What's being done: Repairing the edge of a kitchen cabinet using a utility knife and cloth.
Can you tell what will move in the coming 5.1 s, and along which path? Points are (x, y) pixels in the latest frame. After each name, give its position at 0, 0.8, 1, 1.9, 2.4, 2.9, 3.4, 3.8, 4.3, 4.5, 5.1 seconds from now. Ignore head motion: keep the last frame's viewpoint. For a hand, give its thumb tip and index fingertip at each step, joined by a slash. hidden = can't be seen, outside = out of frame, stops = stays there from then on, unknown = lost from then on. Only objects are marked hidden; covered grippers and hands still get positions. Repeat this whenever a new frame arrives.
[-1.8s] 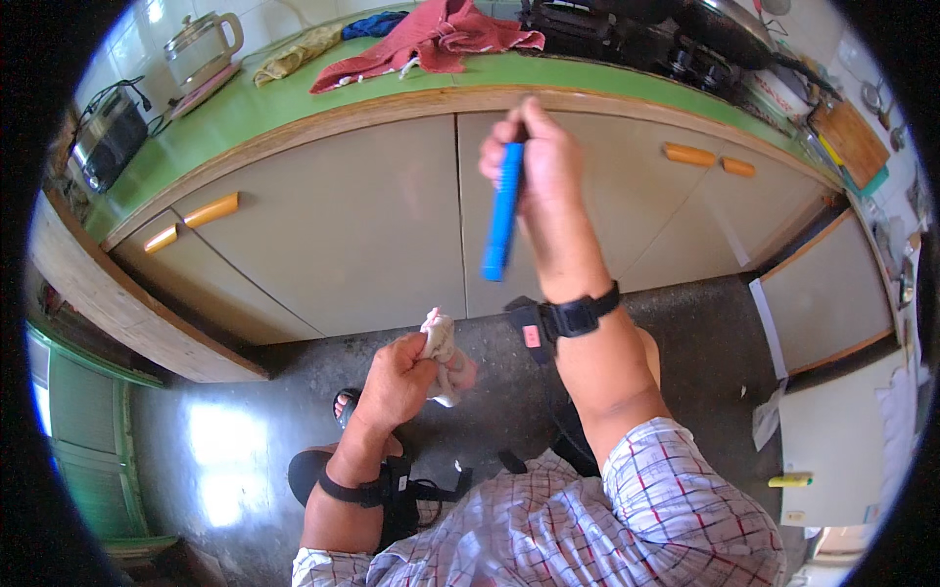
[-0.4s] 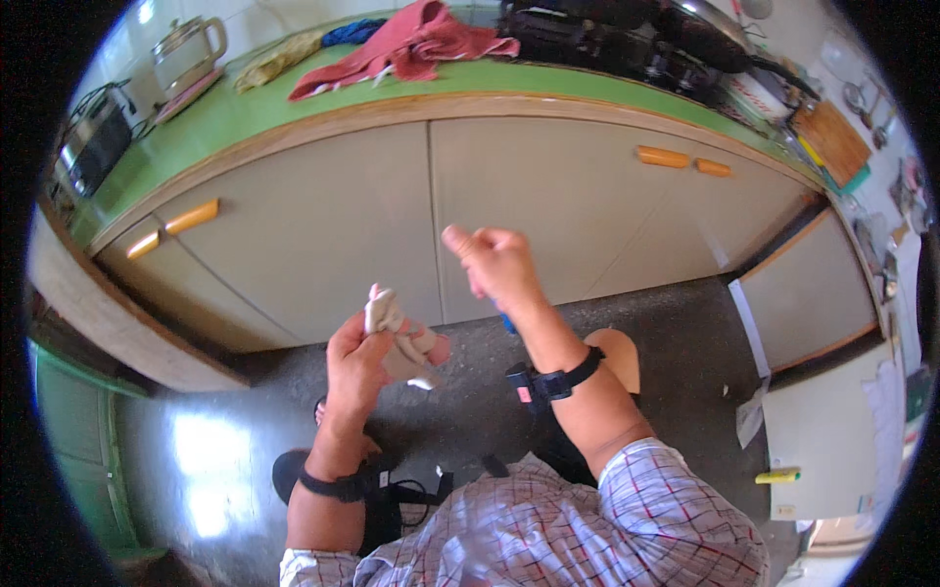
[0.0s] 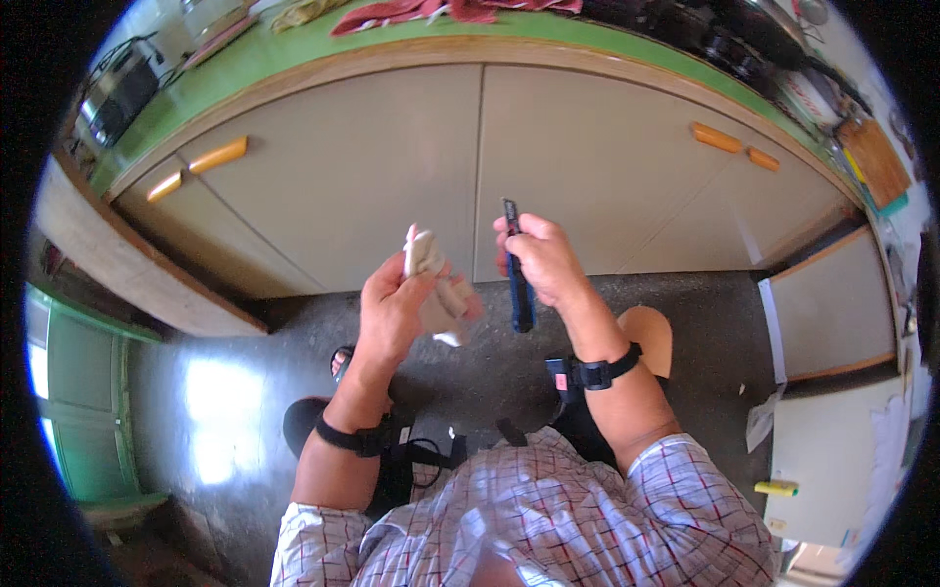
blue utility knife: (517, 269) (523, 291) (523, 289) (473, 276) (513, 336) (514, 308) (515, 305) (542, 298) (502, 310) (490, 321) (511, 292)
white and pink printed cloth: (439, 288) (456, 273) (453, 275) (444, 279) (442, 278) (442, 275) (448, 274) (466, 273) (461, 309) (447, 323) (457, 362)
left hand: (432, 270)/(447, 258) (438, 275)/(454, 244) (437, 271)/(450, 243) (430, 260)/(448, 254) (426, 267)/(436, 250) (422, 266)/(437, 240) (432, 270)/(449, 243) (435, 280)/(448, 261) (441, 288)/(440, 293) (442, 294)/(438, 291) (468, 290)/(459, 288)
right hand: (511, 238)/(502, 228) (510, 257)/(512, 251) (510, 257)/(510, 250) (499, 290)/(488, 276) (458, 261)/(463, 264) (519, 244)/(506, 265) (492, 262)/(496, 259) (466, 236)/(479, 223) (474, 271)/(472, 272) (482, 281)/(478, 281) (511, 275)/(496, 254)

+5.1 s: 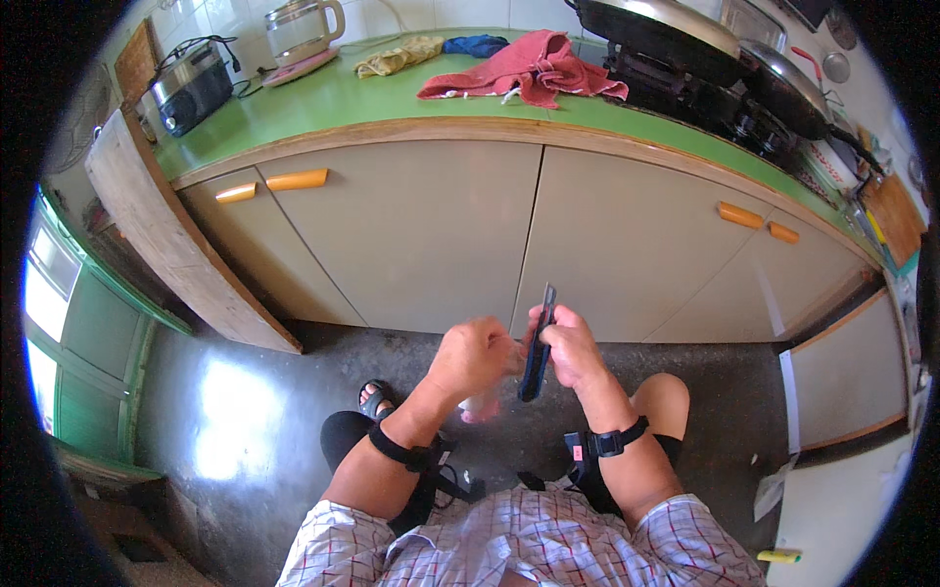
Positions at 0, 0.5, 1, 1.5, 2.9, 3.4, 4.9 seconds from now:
blue utility knife: (539, 345) (561, 323) (646, 199) (709, 200) hidden hidden hidden
white and pink printed cloth: (483, 402) (488, 368) (489, 370) (485, 368) (493, 381) stops
left hand: (501, 339)/(493, 336) (485, 332)/(480, 332) (487, 339)/(481, 339) (479, 347)/(471, 345) (482, 357)/(480, 353) (483, 357)/(478, 355) (490, 361)/(485, 359)
right hand: (541, 330)/(529, 309) (563, 281)/(555, 271) (626, 198)/(646, 170) (683, 192)/(700, 172) (603, 166)/(609, 145) (616, 170)/(627, 150) (673, 184)/(687, 171)

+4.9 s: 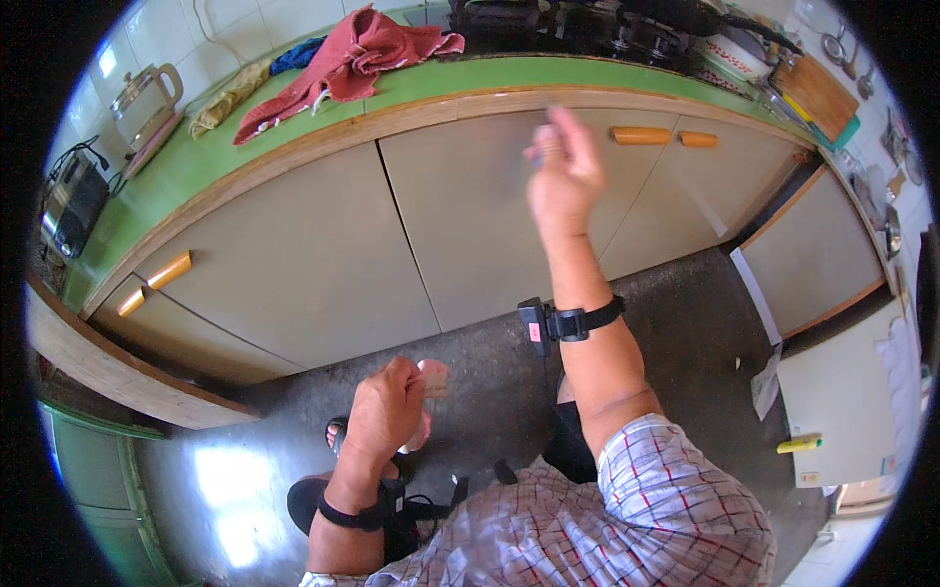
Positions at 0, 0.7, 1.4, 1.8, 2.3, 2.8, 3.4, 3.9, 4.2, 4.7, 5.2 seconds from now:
blue utility knife: hidden hidden hidden (423, 150) (452, 146) (443, 149) (450, 155) stops
white and pink printed cloth: (427, 396) (425, 394) (422, 399) (424, 402) (412, 392) (433, 252) (447, 239) (444, 236) (440, 238) (431, 251) (435, 233)
left hand: (415, 381)/(410, 379) (414, 381)/(409, 381) (410, 386)/(403, 387) (411, 386)/(405, 384) (400, 347)/(394, 344) (424, 141)/(415, 150) (430, 128)/(430, 143) (428, 128)/(432, 140) (431, 127)/(434, 141) (444, 133)/(441, 147) (432, 131)/(435, 146)
right hand: (557, 127)/(569, 107) (471, 140)/(481, 116) (394, 155)/(384, 136) (418, 159)/(422, 139) (428, 152)/(445, 130) (425, 154)/(444, 152) (445, 168)/(449, 174) (445, 165)/(464, 178) (442, 172)/(457, 185) (441, 177)/(446, 186) (442, 169)/(459, 182)

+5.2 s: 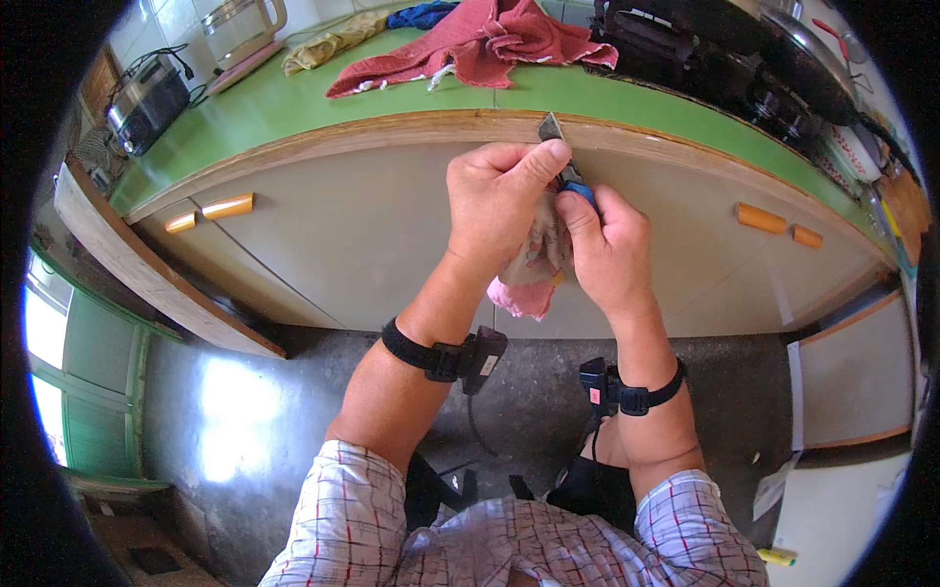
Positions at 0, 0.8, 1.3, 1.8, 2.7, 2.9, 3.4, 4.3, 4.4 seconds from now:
blue utility knife: (574, 183) (577, 193) (570, 187) (576, 186) (573, 185) (578, 194) (580, 187) (572, 265) (567, 254)
white and pink printed cloth: (532, 261) (522, 268) (519, 268) (522, 265) (520, 262) (519, 267) (525, 262) (425, 354) (385, 384)
left hand: (561, 148)/(558, 164) (568, 158)/(562, 166) (568, 155)/(559, 162) (569, 154)/(560, 160) (571, 150)/(562, 158) (579, 161)/(565, 165) (568, 156)/(562, 163) (423, 260)/(418, 261) (421, 302)/(406, 284)
right hand: (560, 194)/(572, 211) (561, 198)/(570, 209) (556, 195)/(557, 217) (555, 197)/(565, 215) (554, 194)/(563, 207) (559, 198)/(560, 208) (561, 197)/(568, 210) (548, 271)/(576, 266) (536, 274)/(556, 269)

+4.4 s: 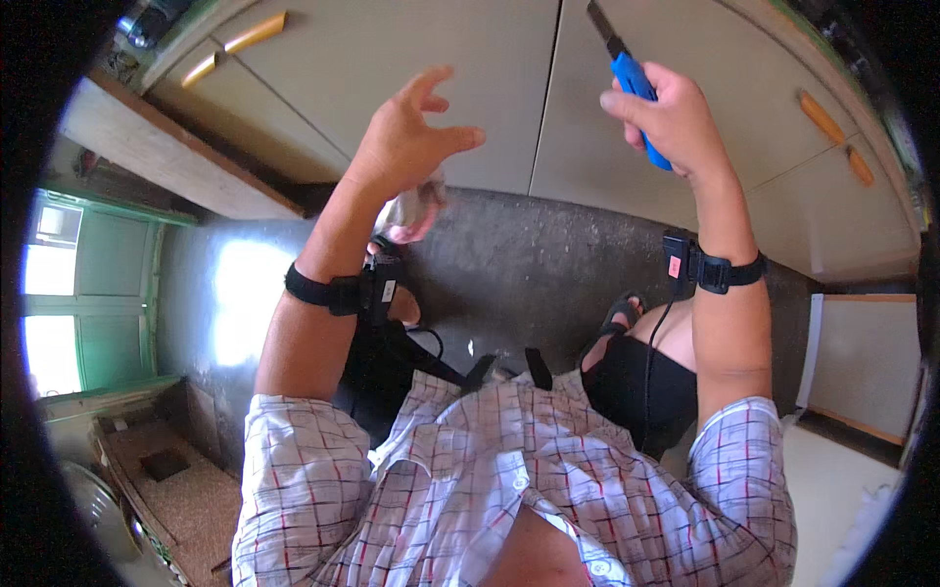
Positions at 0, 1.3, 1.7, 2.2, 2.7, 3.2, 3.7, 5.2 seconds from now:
blue utility knife: (633, 84) (317, 148) (389, 162) (339, 201) (266, 147) (355, 140) (558, 5) (720, 25)
white and pink printed cloth: (414, 205) (367, 227) (330, 233) (303, 239) (271, 236) (325, 250) (319, 219) (348, 220)
left hand: (467, 113)/(451, 100) (372, 171)/(364, 165) (394, 195)/(384, 193) (321, 211)/(320, 203) (281, 186)/(281, 183) (367, 204)/(356, 185) (346, 194)/(348, 179) (369, 203)/(373, 193)
right hand: (600, 95)/(619, 100) (527, 385)/(530, 390) (484, 399)/(487, 402) (373, 362)/(374, 368) (319, 201)/(323, 208) (365, 138)/(378, 150) outside (680, 18)/(706, 1)

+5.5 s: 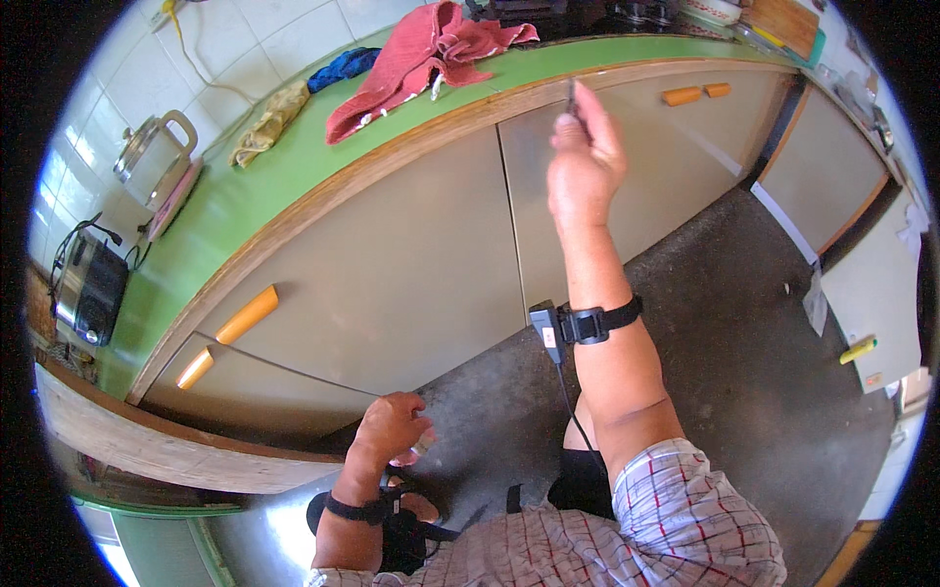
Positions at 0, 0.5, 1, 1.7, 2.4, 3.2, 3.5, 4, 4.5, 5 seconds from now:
blue utility knife: (571, 103) hidden hidden (556, 108) (579, 99) (534, 226) (557, 162) (553, 155) (534, 132) (539, 133)
right hand: (553, 126)/(565, 92) (479, 161)/(469, 125) (525, 132)/(535, 102) (529, 128)/(531, 98) (560, 120)/(557, 89) (443, 174)/(414, 146) (576, 123)/(578, 106) (562, 121)/(570, 104) (535, 122)/(542, 110) (506, 132)/(505, 122)

